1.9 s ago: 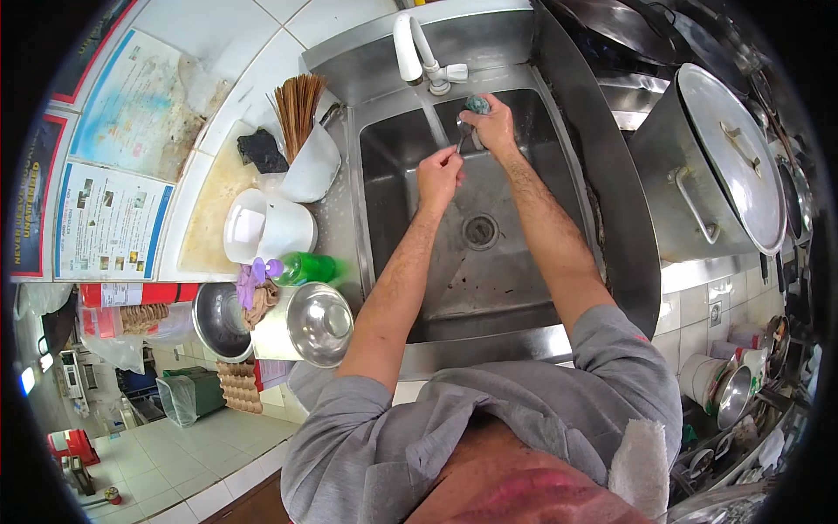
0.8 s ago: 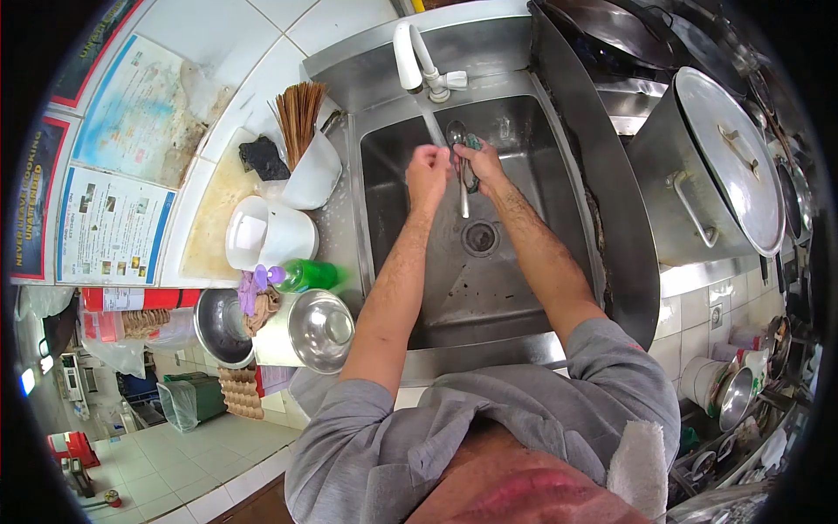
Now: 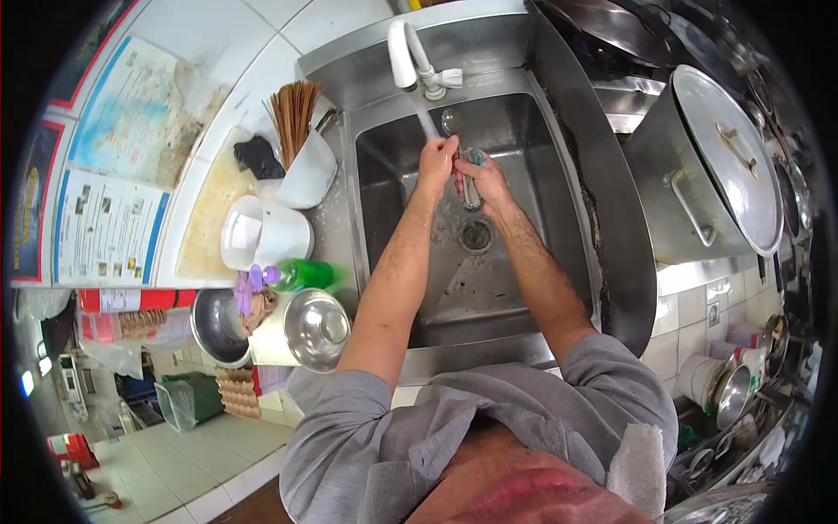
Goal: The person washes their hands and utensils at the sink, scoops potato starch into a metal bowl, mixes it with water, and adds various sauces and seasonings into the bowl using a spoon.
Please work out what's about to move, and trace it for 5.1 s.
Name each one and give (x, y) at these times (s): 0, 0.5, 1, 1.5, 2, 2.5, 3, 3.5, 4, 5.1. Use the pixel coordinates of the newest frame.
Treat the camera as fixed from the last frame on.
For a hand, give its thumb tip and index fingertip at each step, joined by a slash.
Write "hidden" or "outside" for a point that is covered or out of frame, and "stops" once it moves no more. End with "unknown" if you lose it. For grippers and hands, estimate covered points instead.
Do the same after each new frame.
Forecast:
metal spoon: (465, 181) (430, 189) (418, 165) (445, 170) (439, 195) (453, 162) (445, 147) (451, 169) (447, 150) (448, 157)
blue-green scouring pad: (473, 160) (426, 133) (262, 171) stops
left hand: (453, 136)/(458, 152) (418, 141)/(424, 142) (415, 136)/(417, 139) (444, 144)/(445, 144) (428, 137)/(426, 149) (444, 140)/(444, 148) (437, 129)/(433, 139) (431, 130)/(428, 128) (432, 134)/(429, 137) (435, 123)/(426, 126)
right hand: (456, 164)/(457, 161) (381, 147)/(389, 130) (392, 98)/(401, 95) (437, 124)/(443, 129) (439, 147)/(438, 158) (453, 152)/(449, 159) (450, 150)/(448, 153) (444, 151)/(442, 158) (449, 153)/(453, 158) (447, 161)/(447, 165)

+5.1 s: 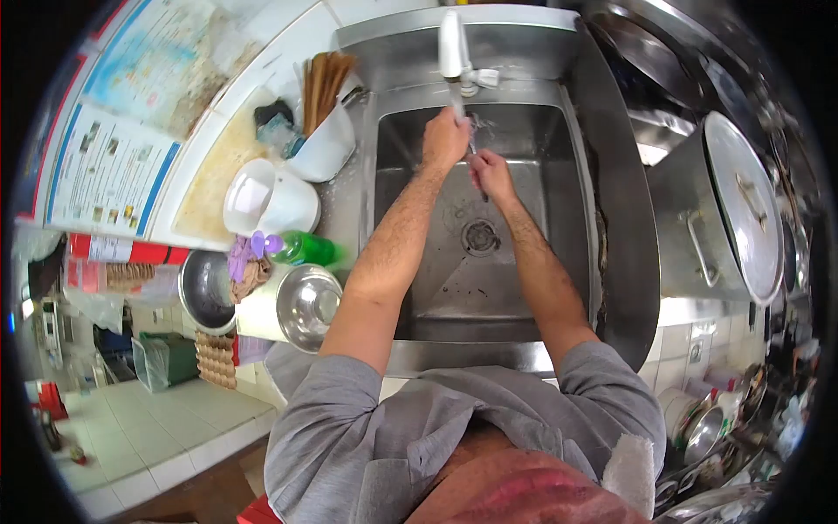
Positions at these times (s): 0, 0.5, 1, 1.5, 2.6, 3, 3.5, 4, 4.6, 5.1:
metal spoon: (474, 155) (473, 169) (492, 75) (499, 63) (368, 295) (377, 311) stops
small food scraps: hidden hidden hidden (507, 251) (507, 251) (507, 251) (492, 228) hidden hidden (472, 244)
left hand: (468, 119)/(457, 120) (413, 173)/(412, 174) (258, 347)/(264, 346) (316, 335)/(310, 330) (376, 335)/(382, 338) (380, 341)/(378, 344) stops
right hand: (471, 159)/(470, 163) (466, 130)/(462, 134) (480, 78)/(486, 76) (485, 70)/(494, 73) (377, 294)/(376, 290) (515, 252)/(523, 247) (500, 230)/(497, 225) (472, 244)/(474, 235) (472, 248)/(471, 245) (474, 243)/(471, 242)

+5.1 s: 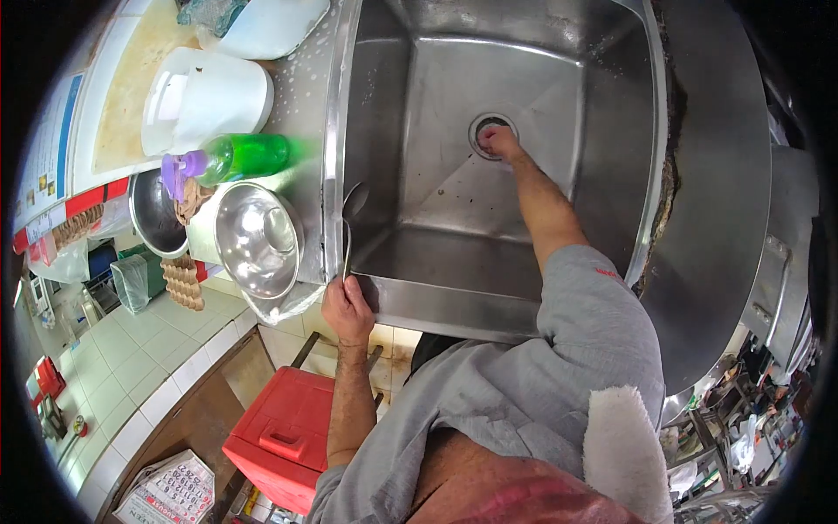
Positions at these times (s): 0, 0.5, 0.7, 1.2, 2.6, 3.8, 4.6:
metal spoon: (348, 231) (344, 250) (302, 327) (250, 438) (230, 312) (217, 358) (231, 432)
small shiny steel bowl: (258, 240) (258, 240) (258, 240) (258, 240) (258, 240) (249, 342) (246, 424)
small food scraps: (482, 141) (458, 182) (372, 313) hidden hidden hidden hidden
left hand: (349, 278)/(347, 279) (343, 297)/(344, 297) (311, 365)/(315, 360) (271, 446)/(282, 443) (256, 326)/(263, 322) (254, 368)/(253, 376) (255, 430)/(253, 436)
right hand: (485, 141)/(482, 139) (468, 184)/(466, 180) (379, 313)/(379, 305) (275, 335)/(271, 328) outside outside (213, 435)/(220, 434)

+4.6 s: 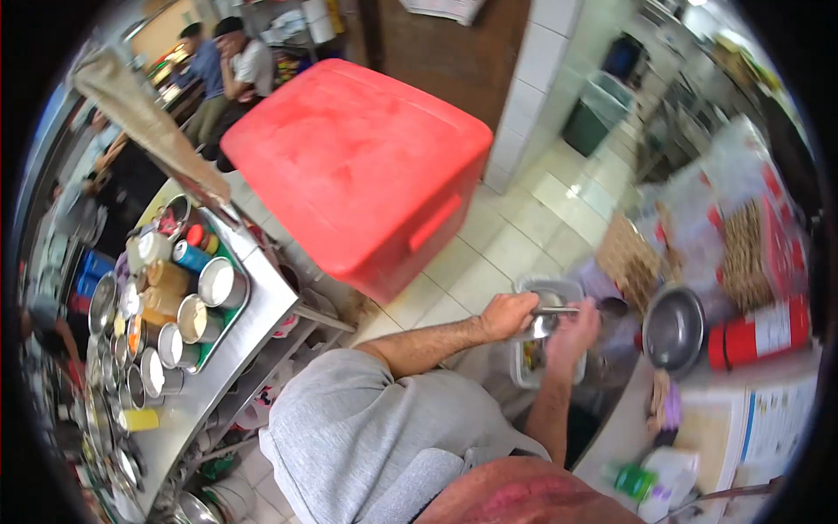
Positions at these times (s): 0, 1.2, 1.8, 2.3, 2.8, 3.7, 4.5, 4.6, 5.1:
metal spoon: (566, 310) (521, 156) (511, 112) (485, 94) (430, 72) (333, 79) (225, 111) (214, 119) (189, 151)
small shiny steel bowl: (543, 312) (400, 98) (426, 71) (408, 51) (345, 29) (264, 67) (209, 102) (204, 111) (147, 158)
left hand: (529, 315)/(529, 308) (372, 123)/(368, 125) (412, 84)/(416, 85) (398, 59)/(402, 58) (338, 35)/(341, 35) (270, 51)/(278, 48) (210, 82)/(218, 78) (205, 91)/(212, 86) (146, 148)/(151, 144)
right hand: (592, 301)/(582, 306) (521, 149)/(517, 152) (508, 111)/(509, 112) (486, 95)/(490, 95) (431, 73)/(429, 72) (336, 78)/(334, 80) (230, 108)/(232, 108) (218, 115)/(220, 116) (192, 146)/(194, 148)

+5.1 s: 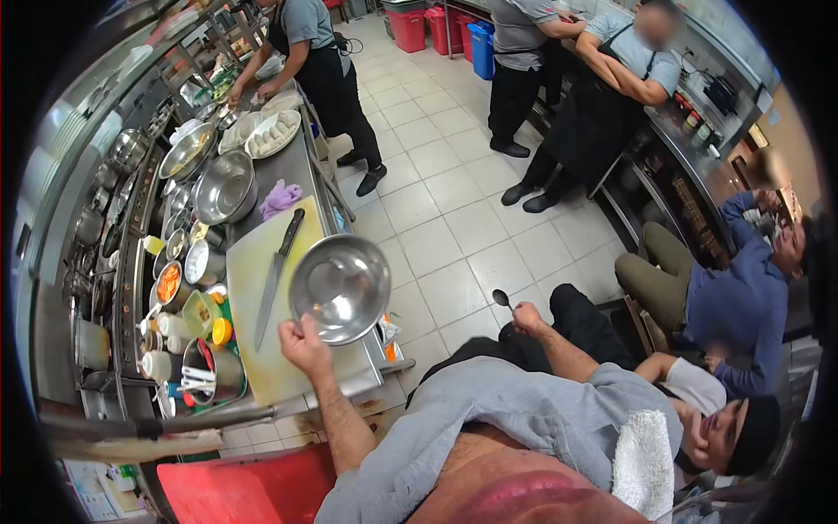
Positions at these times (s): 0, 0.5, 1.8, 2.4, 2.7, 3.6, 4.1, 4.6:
metal spoon: (508, 305) (487, 187) (427, 21) (433, 11) (448, 5) outside outside outside
small shiny steel bowl: (340, 290) (375, 153) (407, 33) (421, 20) (439, 12) outside stops
left hand: (304, 316)/(301, 337) (356, 160)/(350, 168) (397, 31)/(393, 30) (401, 9)/(399, 13) (392, 34)/(390, 36) (397, 13)/(395, 17) (410, 15)/(408, 18) (424, 12)/(422, 16)
right hand: (516, 314)/(513, 316) (491, 194)/(492, 197) (424, 19)/(428, 26) (427, 14)/(430, 16) (441, 8)/(443, 10) outside outside outside

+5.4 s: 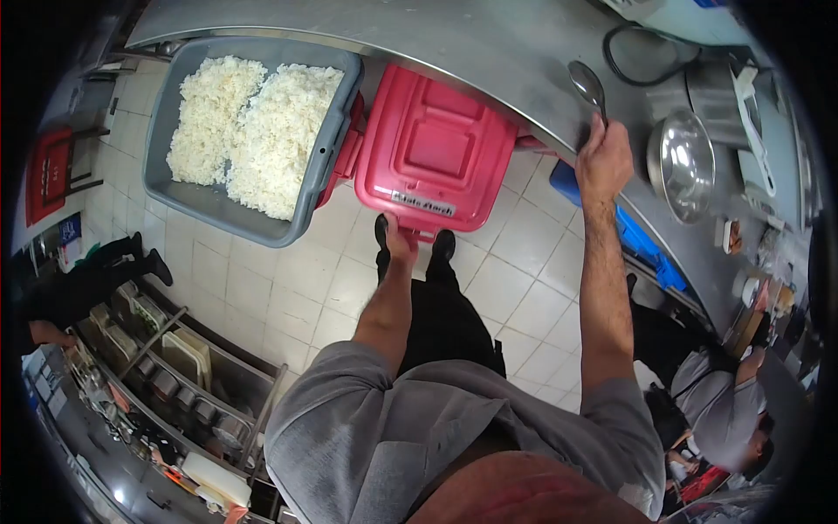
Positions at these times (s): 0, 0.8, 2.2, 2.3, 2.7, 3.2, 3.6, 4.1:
metal spoon: (596, 100) (505, 246) (406, 219) (406, 215) (407, 212) (404, 220) (403, 210) (404, 237)
red potato starch bin: (426, 196) (405, 246) stops
red lid labeled Potato Starch: (436, 148) (423, 211) (430, 157) (427, 160) (424, 163) (421, 172) (429, 162) (437, 143)
left hand: (386, 214)/(403, 204) (339, 263)/(342, 269) (365, 161)/(370, 168) (367, 163)/(370, 172) (367, 162)/(368, 176) (366, 162)/(367, 176) (366, 161)/(371, 171) (368, 167)/(374, 173)
right hand: (593, 117)/(601, 125) (490, 246)/(483, 248) (411, 207)/(418, 202) (410, 207)/(417, 201) (406, 212)/(415, 205) (402, 218)/(411, 209) (395, 211)/(400, 201) (419, 245)/(421, 244)

